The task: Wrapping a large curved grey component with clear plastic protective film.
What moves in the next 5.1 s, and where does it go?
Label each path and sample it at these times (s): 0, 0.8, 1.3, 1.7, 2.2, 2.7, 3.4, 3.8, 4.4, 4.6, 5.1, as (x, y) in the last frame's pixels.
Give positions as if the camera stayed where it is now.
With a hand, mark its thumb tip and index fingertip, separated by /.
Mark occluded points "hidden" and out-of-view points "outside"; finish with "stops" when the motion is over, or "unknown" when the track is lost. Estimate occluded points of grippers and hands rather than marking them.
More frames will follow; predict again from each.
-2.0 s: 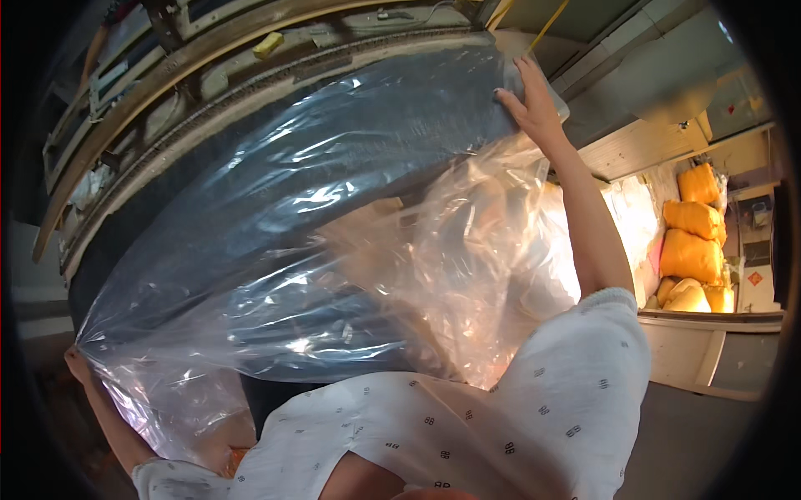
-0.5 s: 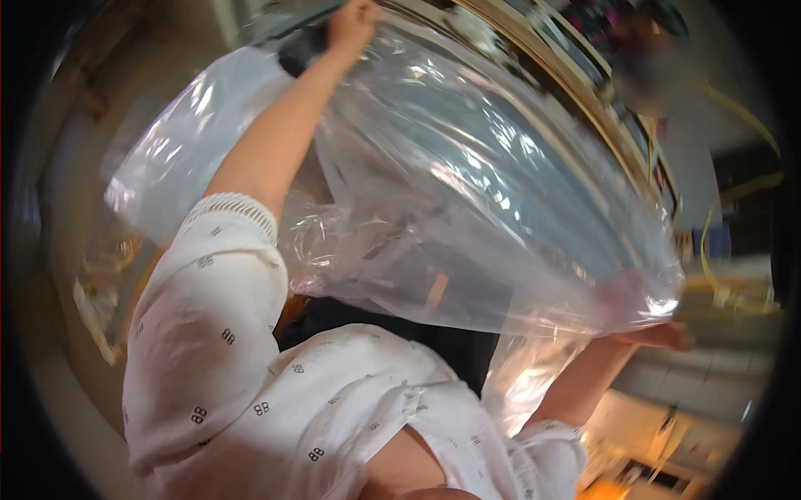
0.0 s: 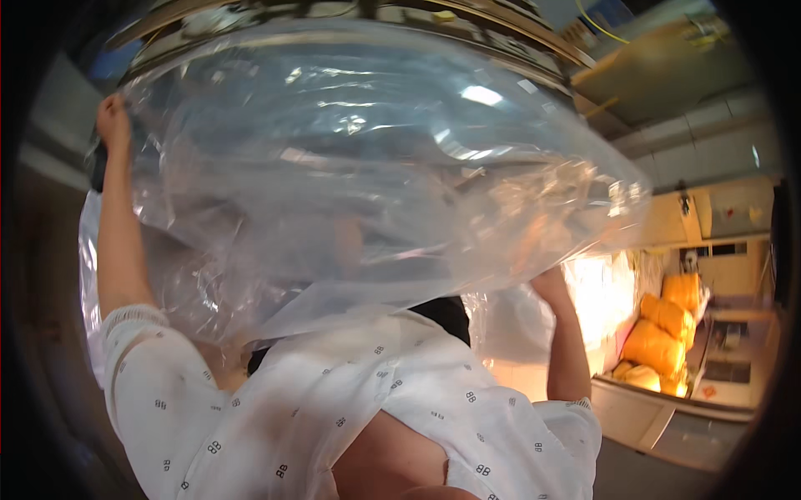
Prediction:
large clear plastic film sheet: (363, 187) (400, 184) (366, 189) (365, 200) (369, 201) (374, 194) (370, 203) (345, 163) (318, 151) (316, 153) (310, 145)
left hand: (117, 95)/(115, 97) (115, 101)/(110, 105) (82, 143)/(79, 144) (82, 149)/(78, 151) (81, 147)/(77, 149) (85, 148)/(80, 149) (39, 227)/(42, 219) (33, 159)/(37, 147) (145, 67)/(140, 69) (141, 67)/(138, 72) (103, 104)/(110, 105)
right hand: (562, 240)/(576, 218) (623, 216)/(625, 212) (542, 185)/(566, 149) (542, 157)/(550, 143) (540, 172)/(547, 166) (572, 167)/(567, 169) (524, 121)/(526, 118) (622, 56)/(613, 51) (562, 81)/(562, 83) (564, 83)/(569, 86) (573, 74)/(568, 73)

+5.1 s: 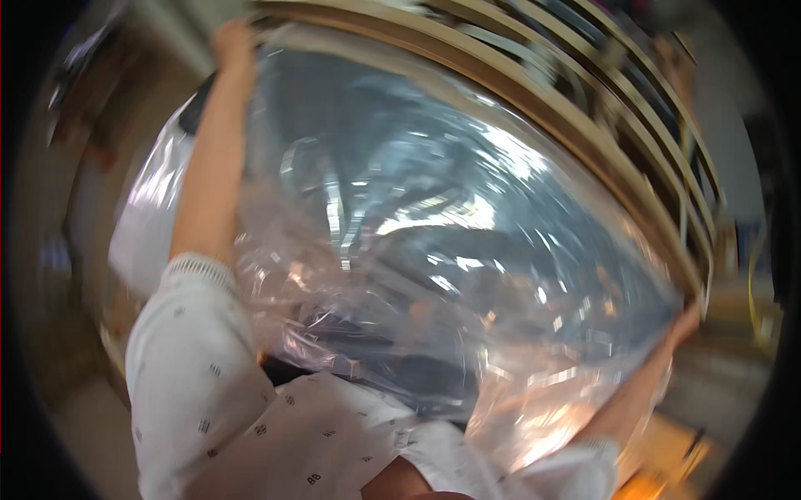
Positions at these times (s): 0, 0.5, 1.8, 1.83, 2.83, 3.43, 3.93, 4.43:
large clear plastic film sheet: (425, 237) (469, 275) (490, 322) (486, 320) (475, 319) (470, 245) (479, 256) (468, 278)
left hand: (228, 26)/(237, 32) (157, 62)/(152, 64) (278, 116)/(277, 120) (251, 118)/(250, 121) (155, 141)/(168, 130) (344, 18)/(339, 18) (306, 17)/(310, 18) (241, 79)/(245, 71)
right hand: (698, 290)/(694, 282) (636, 394)/(641, 393) (618, 332)/(640, 314) (610, 337)/(634, 315) (683, 254)/(679, 252) (664, 252)/(665, 254) (678, 264)/(674, 272) (647, 275)/(644, 275)

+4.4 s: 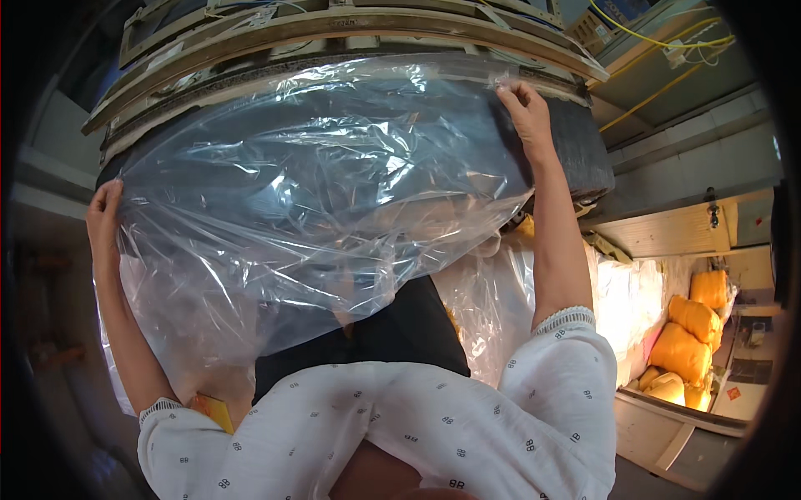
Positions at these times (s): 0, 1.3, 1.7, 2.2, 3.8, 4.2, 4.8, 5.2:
large clear plastic film sheet: (325, 200) (247, 275) (299, 247) (259, 202) (369, 190) (381, 181) (381, 172) (388, 170)
left hand: (115, 186)/(116, 180) (391, 282)/(399, 239) (297, 128)/(334, 92) (123, 28)/(119, 24) (79, 184)/(75, 183) (190, 140)/(201, 124) (268, 140)/(269, 110) (274, 133)/(279, 101)
right hand: (502, 92)/(502, 96) (448, 269)/(421, 235) (421, 254)/(424, 235) (521, 292)/(527, 270) (584, 133)/(607, 120) (621, 183)/(617, 184) (527, 279)/(530, 296) (538, 300)/(535, 299)

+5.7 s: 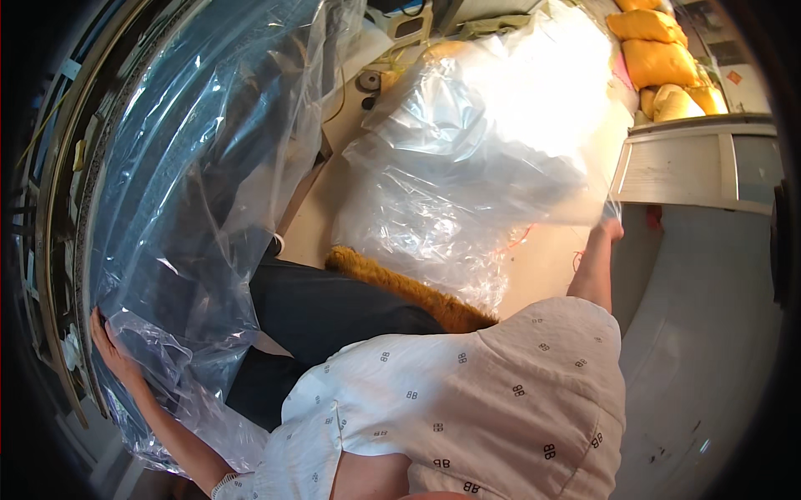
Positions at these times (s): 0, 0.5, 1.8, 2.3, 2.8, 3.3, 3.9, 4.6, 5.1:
large clear plastic film sheet: (194, 212) (136, 326) stops
second clear plastic film sheet: (513, 162) (488, 174) (193, 377) (228, 428) (219, 415) (193, 430) (185, 405) (194, 405) (195, 405)
left hand: (105, 322)/(94, 305) (236, 244)/(262, 211) (141, 472)/(135, 465) (203, 472)/(191, 461) (147, 395)/(144, 391) (123, 444)/(124, 444) (125, 428)/(126, 427) stops
right hand: (604, 207)/(602, 202) (410, 201)/(408, 194) outside (121, 357)/(100, 342) (110, 348)/(102, 341) (124, 313)/(128, 311) (123, 244)/(135, 224) (114, 237)/(126, 220) (124, 247)/(133, 231)

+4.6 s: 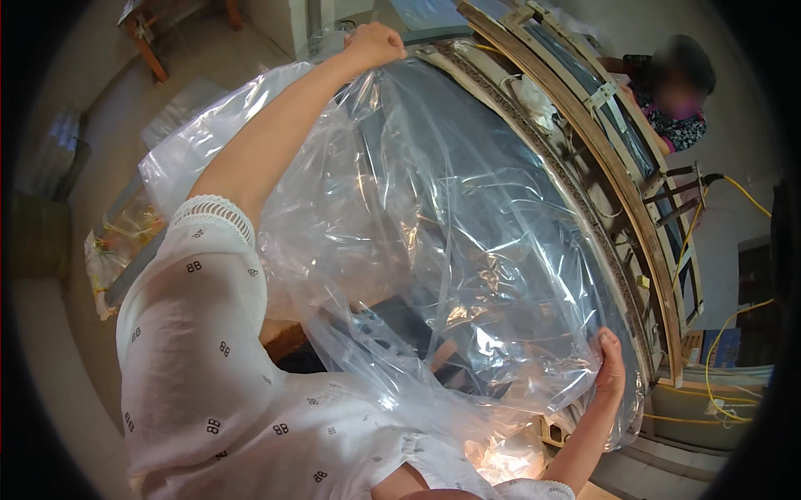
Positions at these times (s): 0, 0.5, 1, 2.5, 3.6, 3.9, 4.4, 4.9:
large clear plastic film sheet: (501, 212) (501, 212) (501, 212) (508, 306) (497, 260) (492, 251) (490, 247) (501, 281)
second clear plastic film sheet: (419, 262) (416, 261) (420, 304) (437, 344) (462, 337) (462, 317) (467, 311) (493, 329)
left hand: (401, 55)/(397, 49) (388, 49)/(384, 46) (366, 32)/(362, 28) (264, 10)/(270, 11) (428, 55)/(425, 53) (460, 58)/(458, 57) (426, 39)/(426, 45) (442, 55)/(435, 57)
right hand: (604, 335)/(601, 343) (594, 340)/(593, 344) (520, 417)/(510, 415) (597, 383)/(614, 368) (649, 381)/(650, 381) (650, 374)/(650, 374) (657, 376)/(654, 376) (653, 379)/(654, 385)

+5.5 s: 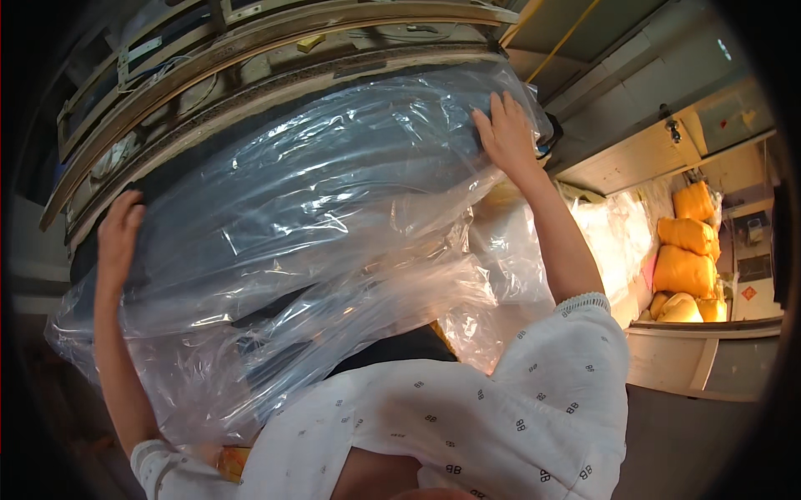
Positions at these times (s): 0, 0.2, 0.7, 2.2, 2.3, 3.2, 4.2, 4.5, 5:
large clear plastic film sheet: (319, 200) (329, 193) (303, 229) (263, 206) (263, 206) (256, 218) (176, 282) (171, 275) (223, 225)
second clear plastic film sheet: (325, 281) (333, 276) (321, 298) (296, 283) (296, 283) (280, 305) (213, 373) (181, 389) (225, 367)
left hand: (134, 207)/(133, 197) (164, 191)/(159, 190) (91, 325)/(88, 326) (87, 203)/(86, 214) (85, 205)/(84, 216) (157, 179)/(153, 184) (130, 397)/(133, 389) (113, 428)/(104, 408) (341, 373)/(376, 360)
right hand: (478, 116)/(493, 94) (491, 100)/(506, 86) (455, 129)/(452, 110) (440, 44)/(458, 47) (441, 43)/(458, 47) (530, 73)/(538, 66) (248, 171)/(248, 162) (257, 364)/(240, 361) (380, 77)/(348, 50)

